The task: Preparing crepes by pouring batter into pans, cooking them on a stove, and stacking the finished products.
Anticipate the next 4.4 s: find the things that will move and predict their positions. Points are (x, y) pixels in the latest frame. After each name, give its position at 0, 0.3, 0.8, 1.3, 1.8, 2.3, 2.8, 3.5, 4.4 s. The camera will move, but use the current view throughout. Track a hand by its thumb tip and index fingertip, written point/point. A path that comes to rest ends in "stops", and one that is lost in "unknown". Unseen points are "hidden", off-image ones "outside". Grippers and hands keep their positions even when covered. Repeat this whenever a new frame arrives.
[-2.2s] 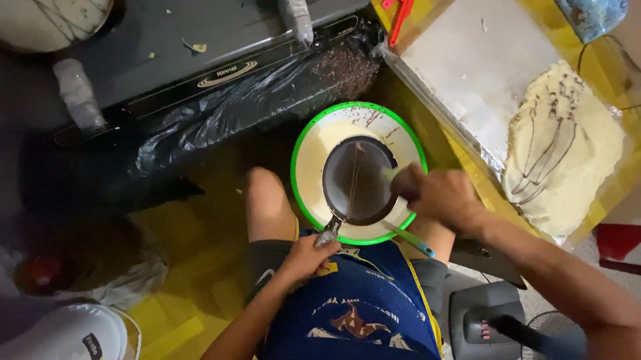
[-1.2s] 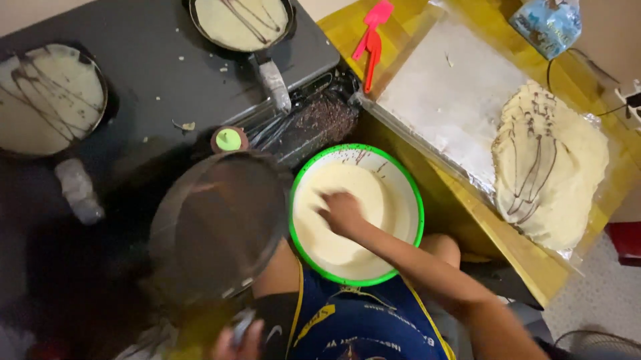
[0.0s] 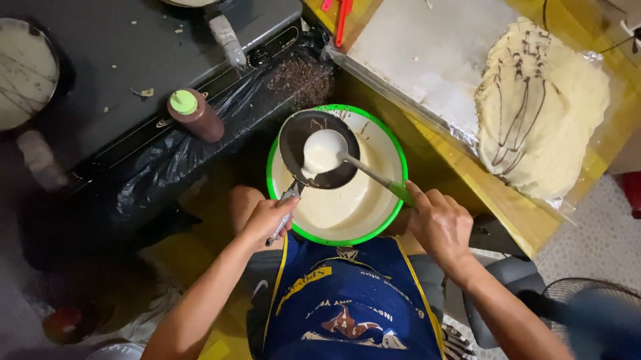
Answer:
small black frying pan with wrapped handle: (319, 150) (300, 140) (326, 127) (356, 166) (368, 163) (334, 163) (347, 171) (309, 164) outside
small black frying pan with wrapped handle: (192, 2) (192, 2) (192, 2) (192, 2) (192, 2) (192, 2) (192, 2) outside (428, 103)
metal ladle with green handle: (361, 167) (365, 142) (368, 166) (386, 163) (401, 160) (386, 198) (373, 217) (392, 227) (392, 227)
thin crepe with chocolate stripes: outside outside outside outside outside outside outside outside (425, 108)
thin crepe with chocolate stripes: hidden hidden hidden hidden (367, 166) hidden hidden hidden outside
left hand: (296, 198)/(290, 218) (287, 195)/(285, 215) (329, 206)/(330, 219) (327, 216)/(314, 230) (332, 226)/(323, 238) (287, 224)/(270, 230) (287, 217)/(283, 224) (299, 224)/(291, 229) (202, 14)/(226, 42)
right hand: (421, 209)/(410, 187) (418, 189)/(411, 164) (434, 217)/(421, 190) (417, 209)/(422, 189) (432, 213)/(438, 190) (420, 235)/(425, 229) (402, 237)/(385, 222) (230, 29)/(229, 44) (467, 188)/(441, 175)

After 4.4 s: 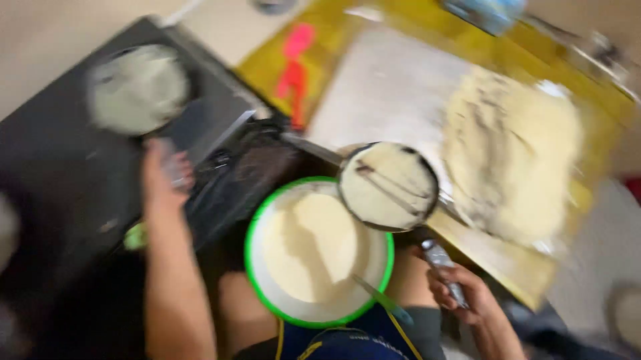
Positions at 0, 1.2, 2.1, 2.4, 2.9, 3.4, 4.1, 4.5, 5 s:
small black frying pan with wrapped handle: (140, 90) (137, 114) stops
small black frying pan with wrapped handle: (388, 186) (246, 192) (217, 294) (323, 291) (310, 278) outside (272, 277) (281, 263) (275, 261)
chocolate squeeze bottle with green cap: (138, 237) (138, 237) (290, 291) (360, 269) (367, 282) (170, 241) stops
metal ladle with green handle: (379, 297) (379, 297) (379, 297) (379, 297) (379, 297) (373, 288) (364, 276) (381, 271) (336, 260)
thin crepe with chocolate stripes: (388, 186) (493, 182) stops
thin crepe with chocolate stripes: (140, 90) (137, 103) stops
left hand: (152, 140)/(183, 153) (341, 301)/(331, 269) (257, 359)/outside (325, 344)/(315, 359) (318, 340)/(311, 354) outside (276, 340)/(264, 354) (267, 314)/(251, 321) (273, 297)/(272, 314)
right hand: (443, 272)/(417, 252) (332, 273)/(318, 277) (294, 303)/(301, 256) (370, 292)/(373, 253) (369, 302)/(384, 261) (174, 259)/(182, 215) (399, 291)/(404, 295) (435, 292)/(423, 272) (399, 289)/(384, 270)

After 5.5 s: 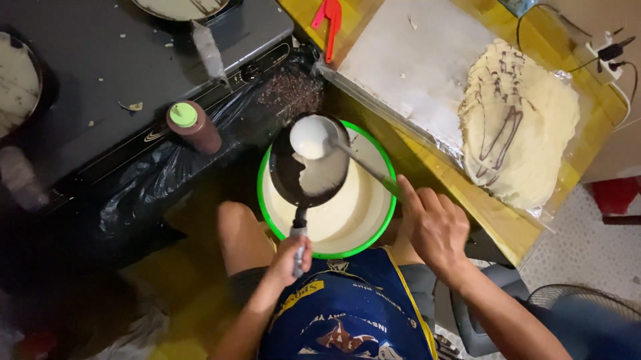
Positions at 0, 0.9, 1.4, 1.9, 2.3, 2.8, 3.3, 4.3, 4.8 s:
small black frying pan with wrapped handle: (309, 160) (348, 179) (373, 176) (374, 172) (323, 176) (322, 161) (120, 199) outside hidden
small black frying pan with wrapped handle: (14, 83) (14, 83) (14, 83) (14, 83) (14, 83) (14, 83) (14, 83) (299, 70) (533, 127)
metal ladle with green handle: (353, 158) (370, 181) (395, 153) (376, 161) (396, 174) (364, 234) (287, 224) (376, 241) (376, 241)
thin crepe with chocolate stripes: (14, 83) (14, 83) (14, 83) (14, 83) (14, 83) (14, 83) (14, 83) (302, 72) (405, 113)
left hand: (304, 234)/(307, 247) (322, 234)/(306, 241) (349, 261)/(341, 269) (339, 256)/(329, 257) (301, 242)/(284, 246) (306, 250)/(300, 247) (220, 296)/(223, 291) (38, 153)/(63, 169) unknown
right hand: (412, 202)/(401, 179) (409, 223)/(412, 204) (458, 197)/(441, 180) (458, 200)/(439, 187) (431, 217)/(436, 200) (389, 251)/(378, 241) (271, 228)/(266, 217) (358, 166)/(352, 171) (499, 221)/(521, 205)

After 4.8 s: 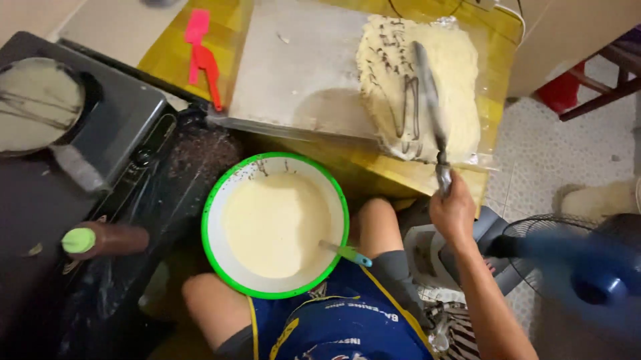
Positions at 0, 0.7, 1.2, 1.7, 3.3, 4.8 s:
small black frying pan with wrapped handle: (429, 92) (373, 72) (247, 206) (133, 325) hidden (227, 208)
chocolate squeeze bottle with green cap: (107, 240) (107, 240) (107, 240) (149, 223) (112, 232) (112, 232)
metal ladle with green handle: (343, 251) (343, 251) (343, 251) hidden hidden (272, 205)
thin crepe with chocolate stripes: (301, 133) (412, 119) stops
right hand: (438, 192)/(451, 168) (399, 174)/(404, 157) (169, 259)/(176, 234) (135, 247)/(153, 198) (189, 253)/(190, 211) (347, 217)/(324, 201)

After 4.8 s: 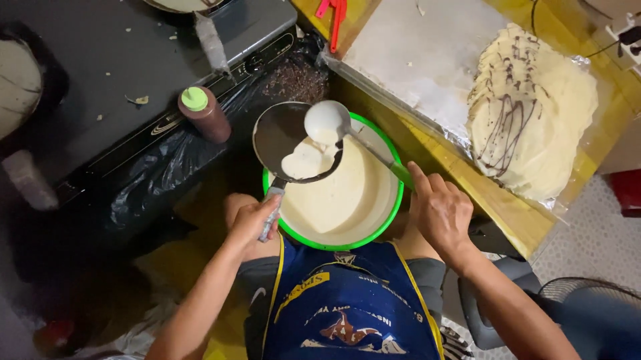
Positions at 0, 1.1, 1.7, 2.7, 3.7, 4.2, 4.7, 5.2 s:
small black frying pan with wrapped handle: (185, 4) (185, 4) (185, 4) (185, 4) outside (476, 63) (538, 37) outside
small black frying pan with wrapped handle: (296, 142) (347, 171) (366, 168) (333, 172) outside outside stops
metal ladle with green handle: (366, 147) (372, 167) (382, 160) (370, 223) (374, 236) stops
thin crepe with chocolate stripes: (185, 4) (185, 4) (185, 4) (185, 4) outside (475, 64) (497, 57) (515, 52)
left hand: (280, 198)/(278, 218) (317, 217)/(306, 229) (317, 230)/(312, 241) (282, 226)/(272, 231) (230, 51)/(242, 72) (184, 58)/(211, 70) unknown
right hand: (421, 191)/(410, 166) (406, 211)/(412, 191) (415, 209)/(423, 186) (386, 234)/(381, 222) outside/(348, 10) (497, 146)/(481, 143) (549, 102)/(567, 77) (575, 27)/outside

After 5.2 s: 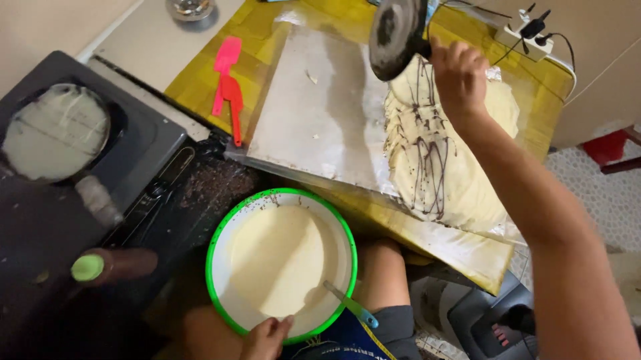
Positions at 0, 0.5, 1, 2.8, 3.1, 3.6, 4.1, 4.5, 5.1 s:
small black frying pan with wrapped handle: (396, 35) (134, 218) outside outside (196, 283) (223, 286) (252, 271) (227, 261) (247, 226)
metal ladle with green handle: (349, 303) hidden hidden hidden (339, 289) (342, 275) (304, 292) (281, 276) (275, 297)
left hand: (291, 316)/(284, 339) (256, 314)/(234, 281) outside outside outside outside (245, 327)/(248, 348) (227, 321)/(237, 341) (271, 305)/(279, 317)
right hand: (457, 66)/(441, 37) (257, 268)/(245, 295) (107, 287)/(122, 232) (138, 292)/(156, 229) (369, 294)/(369, 286) (398, 280)/(388, 271) (381, 307)/(365, 288) (356, 287)/(338, 270) (371, 316)/(346, 297)

